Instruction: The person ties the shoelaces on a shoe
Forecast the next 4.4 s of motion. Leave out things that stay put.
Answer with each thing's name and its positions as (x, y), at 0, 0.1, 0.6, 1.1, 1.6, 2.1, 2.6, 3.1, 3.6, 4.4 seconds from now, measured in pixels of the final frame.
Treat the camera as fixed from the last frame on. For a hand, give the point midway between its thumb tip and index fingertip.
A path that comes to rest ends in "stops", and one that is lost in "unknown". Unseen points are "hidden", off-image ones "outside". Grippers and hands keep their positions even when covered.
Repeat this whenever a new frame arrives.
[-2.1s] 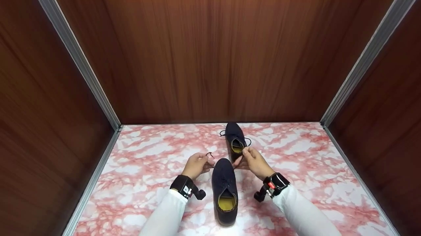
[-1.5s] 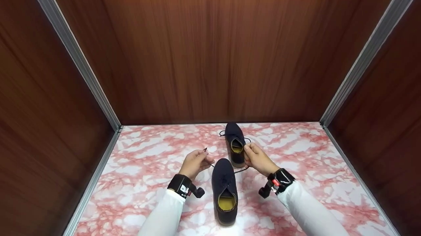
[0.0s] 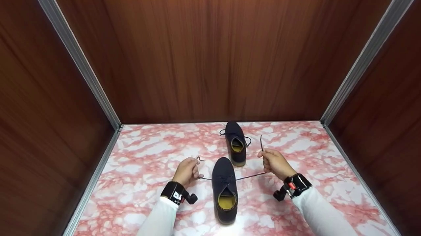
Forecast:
left hand: (202, 160) (201, 161) (197, 167) (197, 171) (198, 167) (203, 169) (205, 180) (205, 172) (208, 178) (209, 178)
right hand: (263, 153) (264, 153) (270, 155) (268, 158) (264, 158) (264, 160) (266, 160) (266, 159) (267, 153) (255, 146)

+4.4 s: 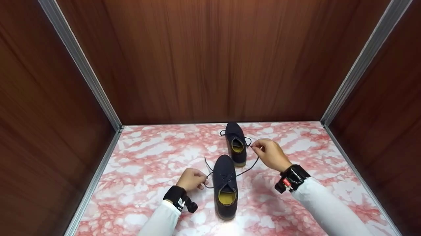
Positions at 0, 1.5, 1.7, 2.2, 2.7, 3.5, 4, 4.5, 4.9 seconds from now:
dark navy shoelace: (226, 179) (217, 177) stops
left hand: (209, 178) (211, 176) (210, 175) (209, 173) (204, 172) (204, 172) (203, 174) stops
right hand: (255, 146) (226, 172) (223, 180) (225, 184) (227, 176) (228, 175) stops

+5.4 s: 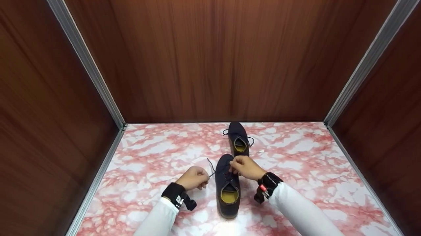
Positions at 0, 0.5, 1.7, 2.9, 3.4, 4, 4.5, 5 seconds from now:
left hand: (212, 178) (232, 186) (229, 180) (218, 167) (219, 174) (218, 169) (225, 169) (230, 172)
right hand: (234, 164) (236, 163) (237, 165) (237, 165) (236, 165) (235, 166) (237, 164) (241, 175)

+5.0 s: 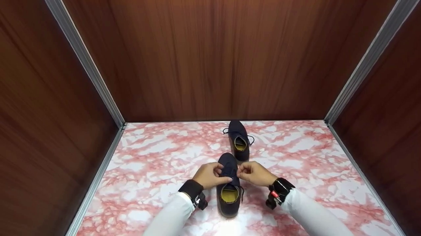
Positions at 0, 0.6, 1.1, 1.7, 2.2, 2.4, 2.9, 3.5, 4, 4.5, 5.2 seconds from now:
right hand: (241, 173) (241, 184) (241, 184) (248, 180) (247, 179) (250, 178) (245, 180) (244, 178) (239, 173) (236, 172) (235, 173)

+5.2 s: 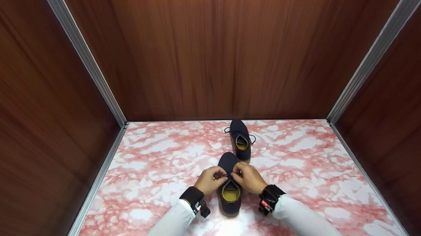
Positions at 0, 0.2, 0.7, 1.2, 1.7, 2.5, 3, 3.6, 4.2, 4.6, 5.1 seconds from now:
right hand: (237, 172) (237, 172) (237, 173) (237, 173) (240, 173) (240, 174) (239, 173) (242, 176) (241, 181) (239, 183) (244, 173)

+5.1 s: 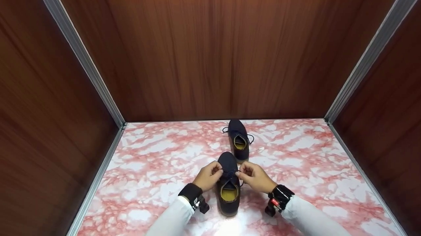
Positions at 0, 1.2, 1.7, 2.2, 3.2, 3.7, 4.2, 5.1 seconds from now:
left hand: (225, 169) (209, 172) (218, 172) (216, 173) (213, 177) (213, 178) stops
right hand: (243, 173) (250, 170) (248, 169) (247, 165) (253, 168) (258, 164) (260, 166) (256, 170)

